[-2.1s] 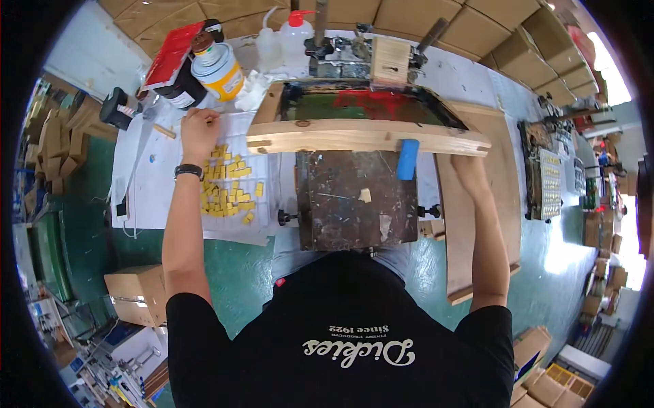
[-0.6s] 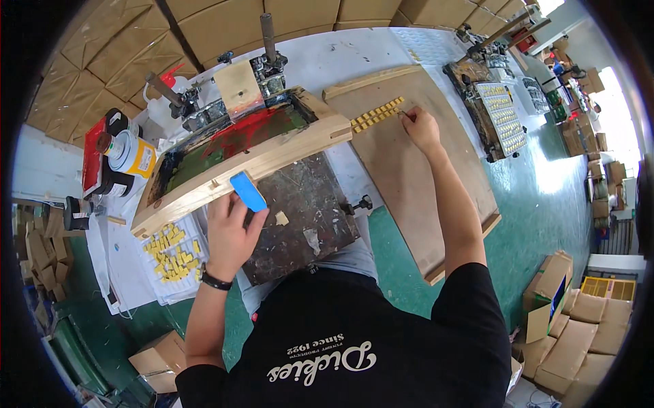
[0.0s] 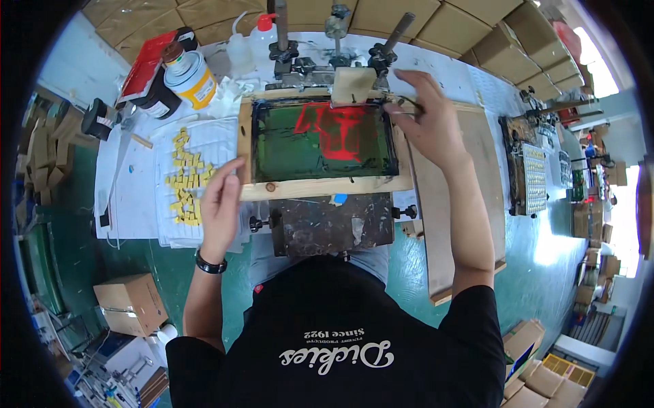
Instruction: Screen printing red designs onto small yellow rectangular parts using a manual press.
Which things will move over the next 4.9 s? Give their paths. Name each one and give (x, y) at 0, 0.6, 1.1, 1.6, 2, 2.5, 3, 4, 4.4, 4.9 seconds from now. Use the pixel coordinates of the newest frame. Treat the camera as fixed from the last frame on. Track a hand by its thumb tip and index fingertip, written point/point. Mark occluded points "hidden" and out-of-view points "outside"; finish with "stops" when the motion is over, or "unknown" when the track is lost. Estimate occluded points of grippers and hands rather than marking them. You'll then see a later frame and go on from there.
wooden screen printing frame: (324, 142) (319, 141) (317, 138) (332, 115) (332, 115) (332, 115) (332, 115) (324, 142) (316, 140) (314, 140)
wooden squeegee: (353, 87) (342, 163) (353, 157) (358, 61) (358, 61) (358, 61) (358, 61) (358, 61) (340, 142) (344, 152)
thin metal pick: (411, 104) (406, 140) (400, 174) (446, 61) (404, 108) (358, 161) (463, 153) (411, 105) (417, 96) (424, 84)
left hand: (233, 179)/(238, 159) (249, 195)/(249, 172) (246, 195)/(243, 169) (184, 131)/(183, 130) (184, 128)/(184, 127) (261, 151)/(263, 136) (320, 149)/(319, 130) (235, 184)/(238, 164) (251, 196)/(249, 169) (247, 196)/(245, 171)
right hand: (398, 106)/(399, 85) (371, 174)/(356, 155) (384, 165)/(367, 145) (429, 73)/(436, 47) (401, 150)/(398, 138) (363, 146)/(361, 132) (456, 156)/(458, 157) (396, 107)/(397, 86) (362, 153)/(351, 134) (369, 169)/(353, 148)

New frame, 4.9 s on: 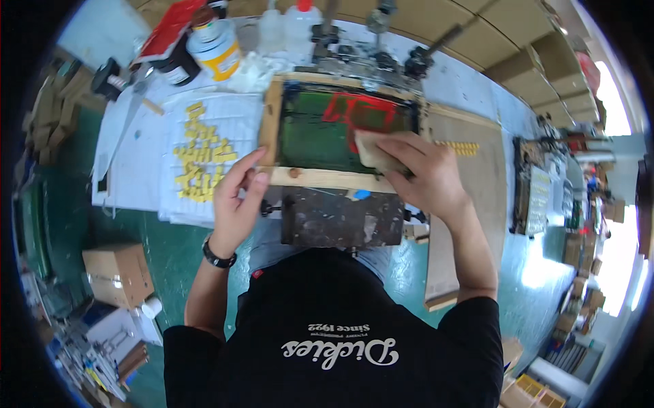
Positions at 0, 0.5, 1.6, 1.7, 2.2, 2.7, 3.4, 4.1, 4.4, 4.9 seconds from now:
wooden screen printing frame: (346, 133) (364, 120) (364, 111) (364, 111) (364, 111) (355, 112) (347, 132) (348, 132) (368, 118) (366, 108)
wooden squeegee: (376, 150) (410, 65) (410, 65) (410, 65) (410, 65) (410, 65) (368, 141) (386, 132) (410, 65) (410, 65)
thin metal pick: (461, 97) (470, 87) hidden hidden (482, 161) (486, 141) hidden hidden (480, 89) (422, 159)
left hand: (263, 179)/(264, 153) (210, 120)/(215, 111) (333, 139)/(333, 128) (343, 137)/(341, 127) (339, 165)/(347, 141) (194, 123)/(200, 93) (267, 179)/(268, 152) (260, 172)/(263, 147) (208, 119)/(213, 112) (205, 108)/(207, 103)
right hand: (395, 170)/(384, 148) (446, 95)/(455, 65) (401, 147)/(402, 134) (423, 153)/(425, 143) (478, 163)/(480, 167) (481, 145)/(483, 143) (384, 158)/(377, 136) (407, 147)/(399, 125) (452, 86)/(459, 59) (420, 153)/(420, 143)

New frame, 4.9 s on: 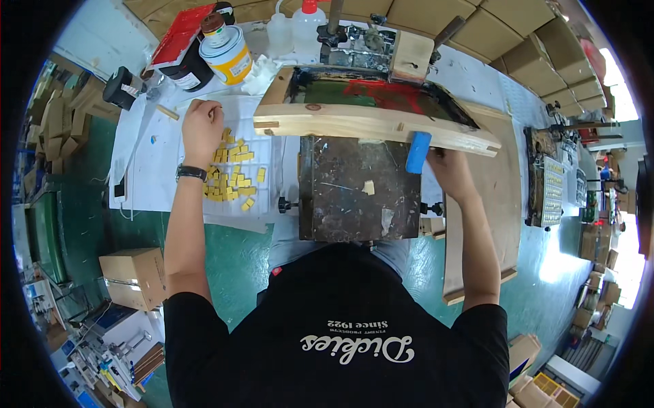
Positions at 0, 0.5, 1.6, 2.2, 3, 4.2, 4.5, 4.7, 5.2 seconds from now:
wooden screen printing frame: (376, 104) (376, 104) (371, 110) (360, 129) (356, 125) (377, 108) stops
wooden squeegee: (412, 57) (412, 57) (412, 57) (399, 96) (392, 141) (407, 57) stops
thin metal pick: (434, 152) (394, 154) (461, 158) (416, 111) (430, 172) (394, 153) (390, 155) (416, 157) (460, 163)
left hand: (219, 112)/(220, 107) (331, 137)/(333, 126) (252, 128)/(247, 101) (286, 175)/(284, 148) (282, 170)/(283, 144) (271, 128)/(272, 118) (350, 133)/(348, 122) (359, 137)/(355, 126) (353, 165)/(356, 145)
right hand: (432, 146)/(432, 136) (402, 139)/(406, 125) (457, 161)/(460, 160) (410, 113)/(410, 86) (411, 154)/(406, 133) (401, 142)/(400, 128) (407, 141)/(410, 129) (439, 155)/(441, 150) (458, 170)/(459, 168)

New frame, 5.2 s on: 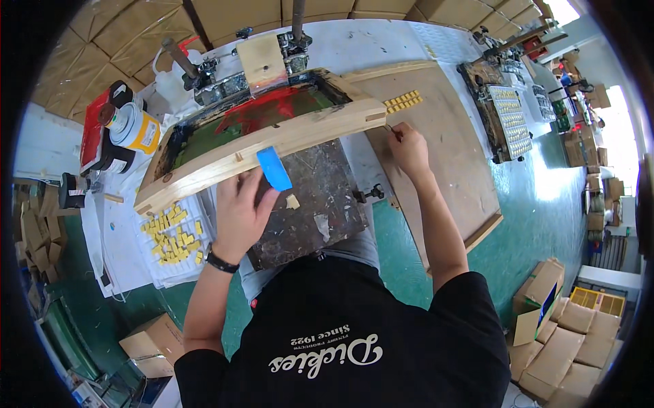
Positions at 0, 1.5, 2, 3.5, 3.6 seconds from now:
wooden screen printing frame: (255, 131) (249, 154) (244, 154) (268, 119) (268, 119)
wooden squeegee: (263, 64) (292, 119) (283, 164) (273, 57) (273, 57)
thin metal pick: (392, 131) hidden hidden (307, 158) (304, 158)
left hand: (266, 187)/(262, 167) (206, 222)/(198, 199) (205, 222)/(195, 199) (201, 188)/(196, 177) (210, 182)/(205, 171)
right hand: (393, 139)/(394, 136) (308, 136)/(298, 116) (307, 170)/(288, 154) (307, 140)/(302, 125) (307, 140)/(302, 125)

